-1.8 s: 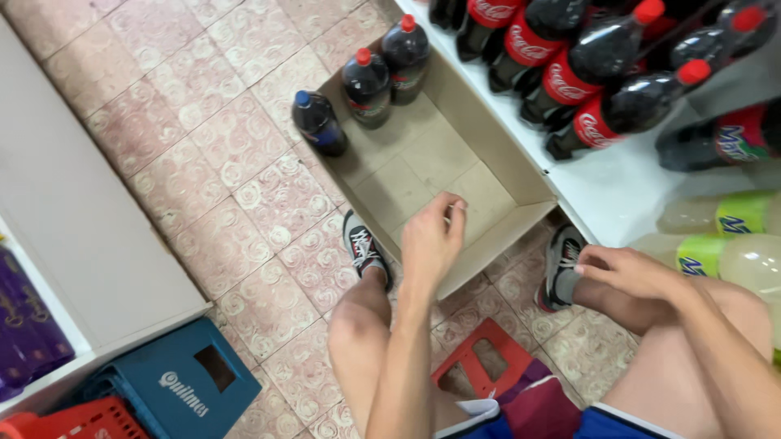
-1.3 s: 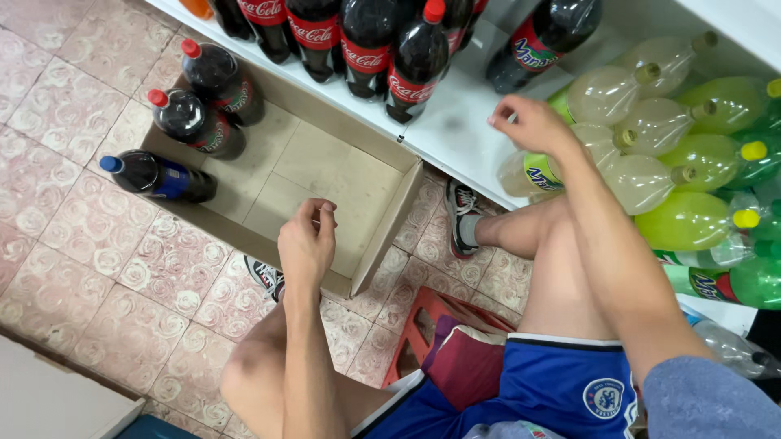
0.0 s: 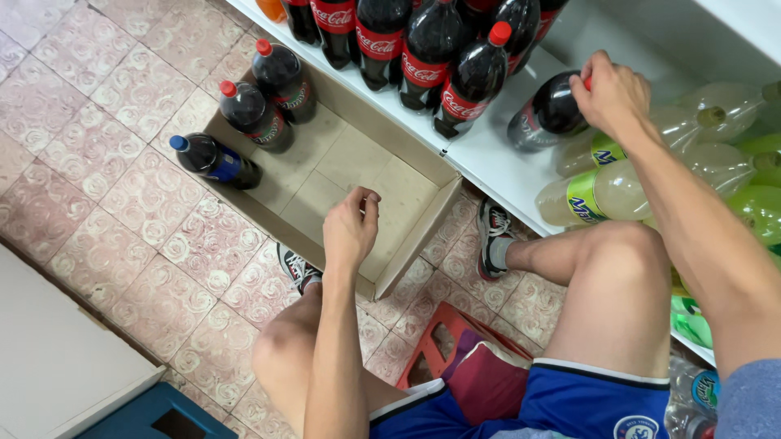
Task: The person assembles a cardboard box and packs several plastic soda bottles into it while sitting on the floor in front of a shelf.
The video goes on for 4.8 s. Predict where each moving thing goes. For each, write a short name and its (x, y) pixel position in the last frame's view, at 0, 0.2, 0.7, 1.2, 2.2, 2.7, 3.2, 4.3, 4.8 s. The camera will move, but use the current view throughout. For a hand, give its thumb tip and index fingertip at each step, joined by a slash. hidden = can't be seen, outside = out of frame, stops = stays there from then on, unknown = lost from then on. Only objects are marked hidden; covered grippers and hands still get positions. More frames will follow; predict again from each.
dark Manaos cola bottle with red cap: (549, 112) (529, 130) (530, 132) (473, 154) (262, 180) (258, 182) stops
left hand: (371, 203)/(377, 211) (370, 204)/(376, 211) (376, 208)/(384, 212) (366, 213)/(370, 215) (322, 197)/(336, 202) (322, 194)/(332, 198) (307, 192)/(325, 194) (402, 220)/(405, 222) (414, 239)/(418, 243)
right hand: (578, 82)/(590, 84) (563, 91)/(577, 97) (557, 104)/(594, 124) (485, 118)/(525, 130) (240, 174)/(262, 170) (228, 165)/(249, 167) (227, 186)/(240, 165) (576, 270)/(581, 267) (589, 252)/(589, 260)

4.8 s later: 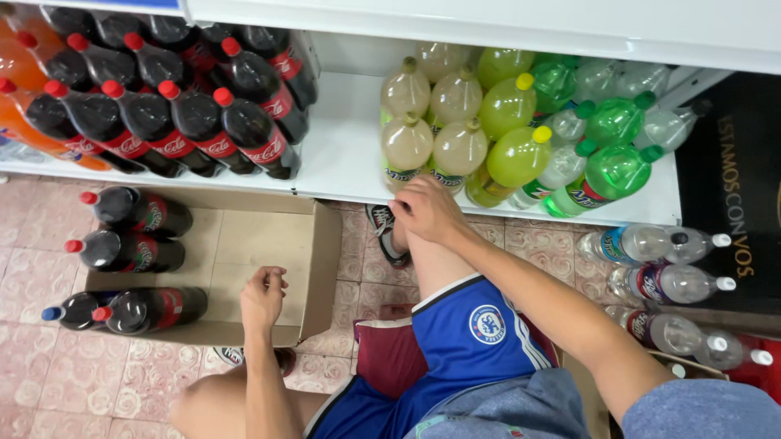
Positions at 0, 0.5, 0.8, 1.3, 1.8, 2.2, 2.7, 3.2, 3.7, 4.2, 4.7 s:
pale grapefruit soda bottle with green label: (406, 149) (406, 149) (406, 149) (406, 149) (406, 149) (406, 149) (406, 149) (395, 151) (379, 161) (309, 204) (238, 228)
left hand: (276, 280)/(287, 281) (281, 288)/(291, 290) (287, 288)/(297, 291) (282, 297)/(292, 299) (283, 295)/(293, 298) (284, 296)/(294, 298) (273, 307)/(284, 308) (257, 314)/(268, 314) (260, 287)/(267, 288) (263, 273)/(269, 275) (221, 286)/(232, 282)
right hand: (394, 210)/(403, 214) (445, 251)/(437, 230) (462, 256)/(456, 229) (459, 252)/(453, 229) (458, 250)/(453, 229) (456, 249)/(451, 228) (412, 161)/(414, 144) (382, 134)/(399, 126) (364, 138)/(374, 135) (284, 181)/(293, 177) (196, 222)/(202, 209)

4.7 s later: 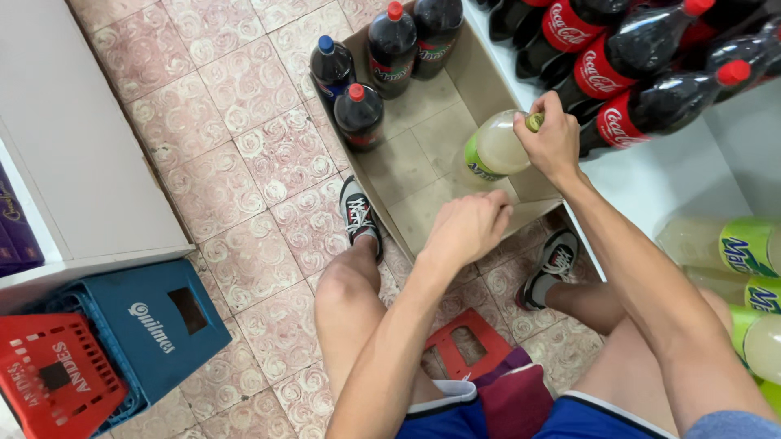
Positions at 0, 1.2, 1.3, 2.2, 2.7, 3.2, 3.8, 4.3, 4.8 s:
pale grapefruit soda bottle with green label: (498, 146) (458, 73) stops
left hand: (511, 218)/(507, 217) (531, 214)/(527, 212) (533, 210)/(528, 212) (542, 209)/(537, 206) (544, 259)/(538, 262) (516, 266)/(511, 270) (513, 271)/(506, 275) (506, 272)/(501, 277) (489, 275)/(485, 277)
right hand: (518, 121)/(538, 119) (467, 49)/(481, 29) (469, 51)/(481, 28) (679, 332)/(675, 321) outside outside outside outside outside

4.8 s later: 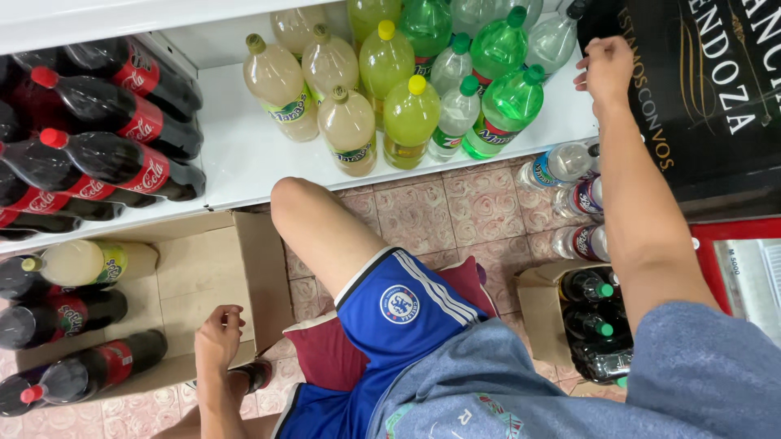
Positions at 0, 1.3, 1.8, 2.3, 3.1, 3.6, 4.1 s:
pale grapefruit soda bottle with green label: (348, 129) (348, 129) (348, 129) (327, 141) (131, 278) (98, 325) (80, 324)
left hand: (232, 323)/(244, 320) (235, 315)/(245, 313) (234, 311)/(242, 310) (215, 311)/(222, 306) (142, 333)/(160, 331) (135, 343)/(152, 344) (148, 339)/(164, 335)
right hand: (597, 40)/(591, 49) (457, 94)/(478, 80) (331, 111)/(354, 89) (311, 114)/(318, 111) (95, 263)/(98, 252) (62, 326)/(65, 311) (38, 336)/(32, 317)

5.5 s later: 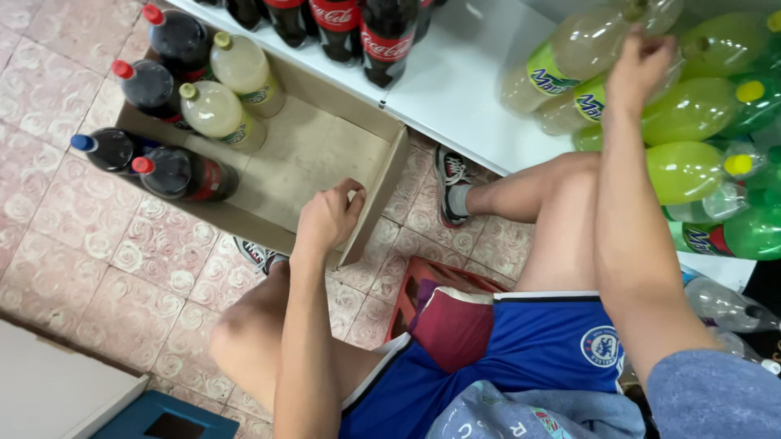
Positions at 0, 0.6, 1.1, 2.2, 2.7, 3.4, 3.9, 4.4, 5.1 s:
pale grapefruit soda bottle with green label: (570, 55) (553, 61) (539, 57) (324, 108) (280, 100) (278, 99) (286, 95) stops
left hand: (362, 199)/(360, 201) (364, 204)/(362, 206) (361, 200)/(359, 201) (370, 224)/(372, 220) (360, 233)/(372, 221) (368, 227)/(380, 216) (361, 216)/(352, 218) (365, 213)/(359, 211) (360, 220)/(352, 219)
right hand: (648, 14)/(649, 35) outside/(618, 10) outside (306, 84)/(342, 82) (251, 73)/(283, 70) (261, 100)/(293, 72) (376, 183)/(380, 170) (600, 76)/(602, 78) (642, 58)/(665, 54)

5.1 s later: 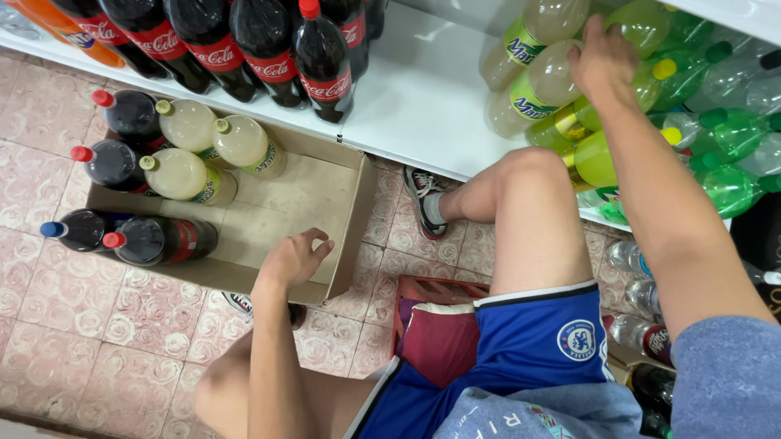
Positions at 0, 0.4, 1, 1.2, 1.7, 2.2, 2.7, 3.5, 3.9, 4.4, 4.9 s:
pale grapefruit soda bottle with green label: (539, 88) (512, 100) (348, 158) (298, 184) (240, 188) (232, 189) (239, 191) stops
left hand: (332, 248)/(326, 249) (334, 247)/(328, 247) (348, 263)/(335, 269) (336, 266)/(325, 262) (315, 265)/(325, 242) (328, 262)/(330, 244) (329, 240)/(317, 235) (344, 250)/(343, 248) (316, 288)/(315, 286) (310, 353)/(313, 350) (302, 340)/(309, 342)
right hand: (571, 51)/(591, 45) (526, 75)/(531, 71) (348, 128)/(359, 116) (285, 172)/(291, 157) (208, 172)/(219, 163) (216, 190)/(213, 169) (379, 216)/(382, 211) (548, 234)/(542, 247) (557, 223)/(551, 227) (555, 77)/(567, 66) outside

